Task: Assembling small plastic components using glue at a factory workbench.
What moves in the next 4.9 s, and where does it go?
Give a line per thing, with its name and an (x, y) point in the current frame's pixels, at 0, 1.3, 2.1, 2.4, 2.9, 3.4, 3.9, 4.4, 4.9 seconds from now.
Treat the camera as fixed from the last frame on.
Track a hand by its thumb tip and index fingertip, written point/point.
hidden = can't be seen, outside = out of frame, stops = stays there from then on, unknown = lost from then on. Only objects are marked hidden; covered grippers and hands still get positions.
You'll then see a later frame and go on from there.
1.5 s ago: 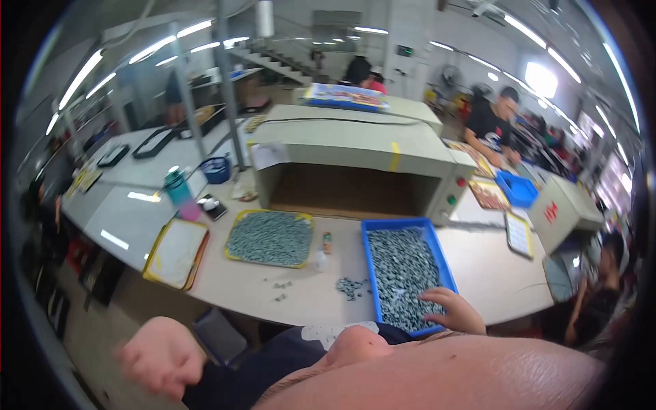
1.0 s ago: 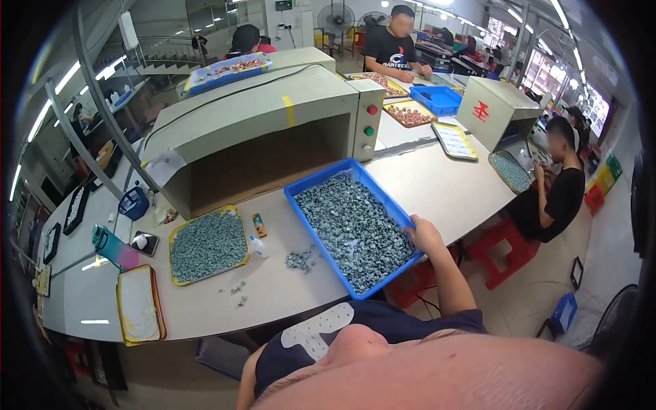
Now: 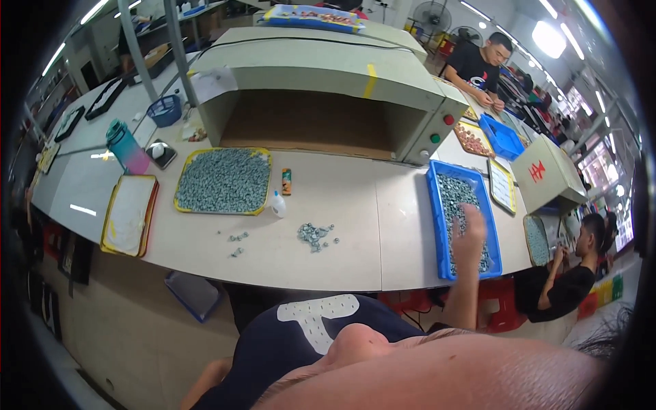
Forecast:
yellow tray of gray-green parts: (223, 181) (178, 87) (258, 103) (258, 103) (264, 103) (266, 77) (264, 61) (275, 54) (265, 66)
white glue bottle with blue nozzle: (278, 206) (422, 80) (451, 116) (441, 134) stops
small bunch of gray-green parts: (238, 243) (238, 243) (238, 243) (238, 243) (238, 243) (238, 243) (238, 243) (238, 243) (136, 211)
right hand: (454, 218)/(462, 205) outside (516, 8)/(528, 8) outside (382, 18)/(390, 34) outside outside outside outside

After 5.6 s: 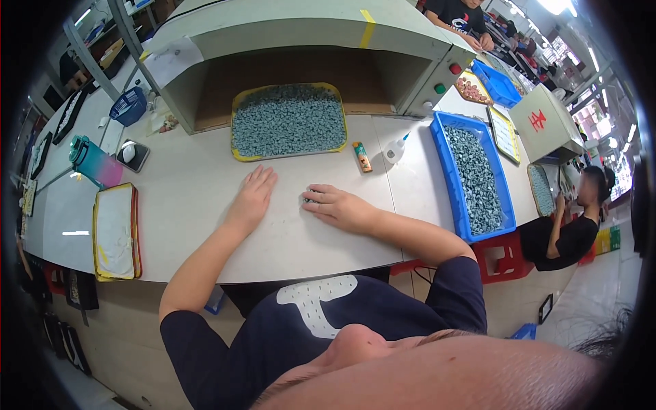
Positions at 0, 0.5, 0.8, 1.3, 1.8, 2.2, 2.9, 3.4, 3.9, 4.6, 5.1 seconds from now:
small bunch of gray-green parts: (246, 231) (253, 225) (258, 222) stops
left hand: (271, 193)/(276, 176) (254, 191)/(254, 175) (242, 320)/(247, 317) (258, 230)/(258, 220) (249, 247)/(242, 237) (237, 304)/(218, 295) (254, 288)/(242, 277) (263, 348)/(258, 345) (259, 388)/(258, 382) (271, 261)/(278, 240) (276, 249)/(280, 228)
right hand: (319, 220)/(306, 210) (335, 199)/(326, 190) (335, 195)/(327, 191) (343, 189)/(342, 184) (404, 207)/(411, 206) (367, 342)/(365, 338) (347, 292)/(346, 277) (360, 308)/(364, 301) (349, 338)/(342, 329) (332, 274)/(321, 241) (298, 262)/(287, 241)

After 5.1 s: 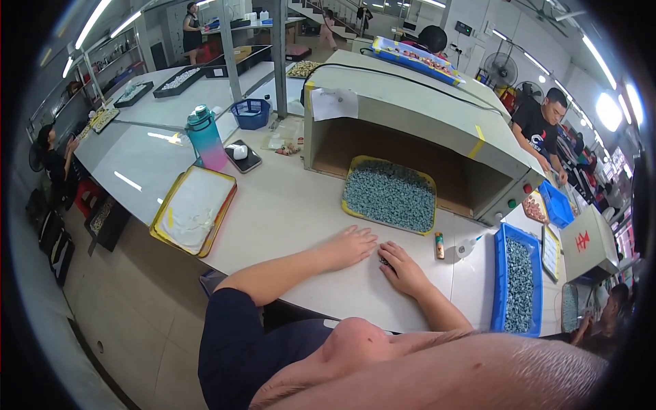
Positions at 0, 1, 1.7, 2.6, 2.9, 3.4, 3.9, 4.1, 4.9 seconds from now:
left hand: (367, 256)/(375, 243) (360, 240)/(365, 236) (357, 239)/(359, 237) (355, 224)/(358, 222) (355, 222)/(359, 221) (356, 225)/(357, 224) (350, 224)/(351, 222) (349, 224)/(350, 222) (362, 233)/(357, 232)
right hand: (383, 267)/(381, 251) (400, 247)/(396, 243) (410, 238)/(403, 232) (411, 240)/(405, 240) (412, 240)/(406, 240) (411, 239)/(407, 238) (407, 236)/(404, 236) (406, 238)/(403, 237) (415, 244)/(412, 243)

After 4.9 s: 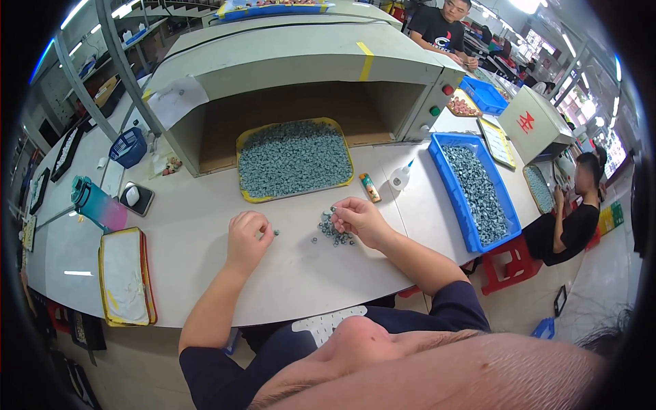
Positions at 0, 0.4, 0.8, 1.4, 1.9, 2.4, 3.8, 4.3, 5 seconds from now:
left hand: (270, 227)/(263, 231) (271, 226)/(265, 228) (274, 225)/(271, 223) (254, 213)/(252, 211) (275, 230)/(275, 225) (273, 227)/(274, 223) (306, 239)/(307, 234) (333, 235)/(330, 233) (299, 185)/(298, 180)
right hand: (337, 209)/(334, 209) (336, 208)/(333, 209) (334, 206)/(330, 208) (328, 211)/(325, 211) (324, 219)/(319, 213) (327, 213)/(322, 213) (411, 156)/(415, 146) (402, 181)/(402, 163) (390, 182)/(394, 173)

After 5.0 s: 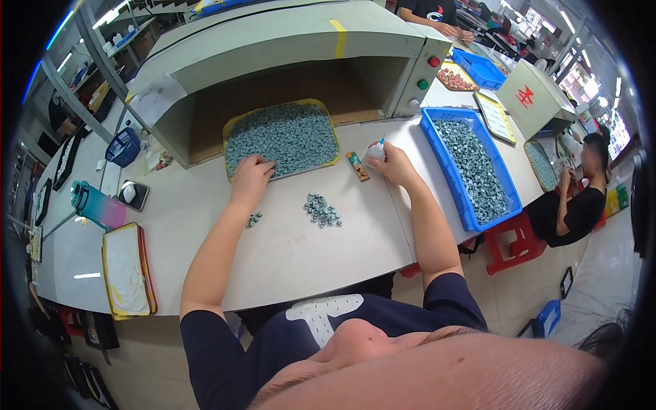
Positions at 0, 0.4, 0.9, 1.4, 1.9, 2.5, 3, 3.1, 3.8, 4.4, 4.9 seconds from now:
white glue bottle with blue nozzle: (375, 155) (377, 158) (374, 159) (372, 159) (367, 157) (369, 156) (367, 157) (368, 157) (370, 160) (364, 155) (360, 157)
left hand: (270, 170)/(270, 165) (269, 173)/(270, 170) (273, 173)/(271, 171) (265, 196)/(261, 186) (278, 224)/(272, 222) (289, 228)/(286, 209) (277, 148)/(267, 129) (278, 148)/(270, 131) (271, 130)/(264, 133) (237, 207)/(229, 212) (236, 223)/(227, 210)
right hand: (368, 161)/(374, 151) (373, 167)/(372, 156) (369, 169)/(372, 160) (364, 166)/(367, 158) (358, 165)/(361, 157) (360, 164)/(362, 157) (359, 165)/(361, 156) (359, 165)/(363, 157) (362, 169)/(365, 159) (353, 164)/(358, 157) (347, 165)/(354, 158)

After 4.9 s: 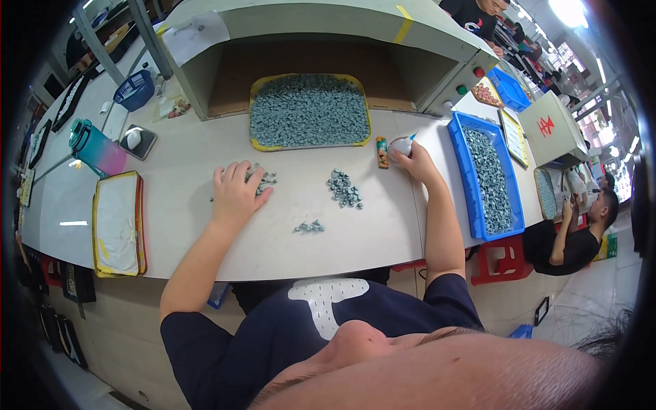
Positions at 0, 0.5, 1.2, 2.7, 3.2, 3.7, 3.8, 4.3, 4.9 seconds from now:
white glue bottle with blue nozzle: (401, 147) (409, 161) (390, 160) (334, 167) (318, 172) (336, 169) (331, 168) (331, 161) (329, 166)
small gray-green plastic part: hidden hidden hidden (290, 182) (274, 160) (283, 172) (293, 177) stops
left hand: (266, 188)/(261, 172) (265, 213)/(256, 163) (274, 189)/(272, 178) (285, 177)/(291, 186) (268, 156)/(276, 163) (277, 165)/(283, 171) (287, 172)/(292, 177) stops
right hand: (393, 153)/(399, 147) (405, 169)/(405, 164) (382, 173)/(379, 159) (323, 181)/(328, 159) (313, 180)/(313, 167) (327, 177)/(335, 158) (325, 177)/(332, 155) (331, 172)/(331, 147) (334, 178)/(326, 156)

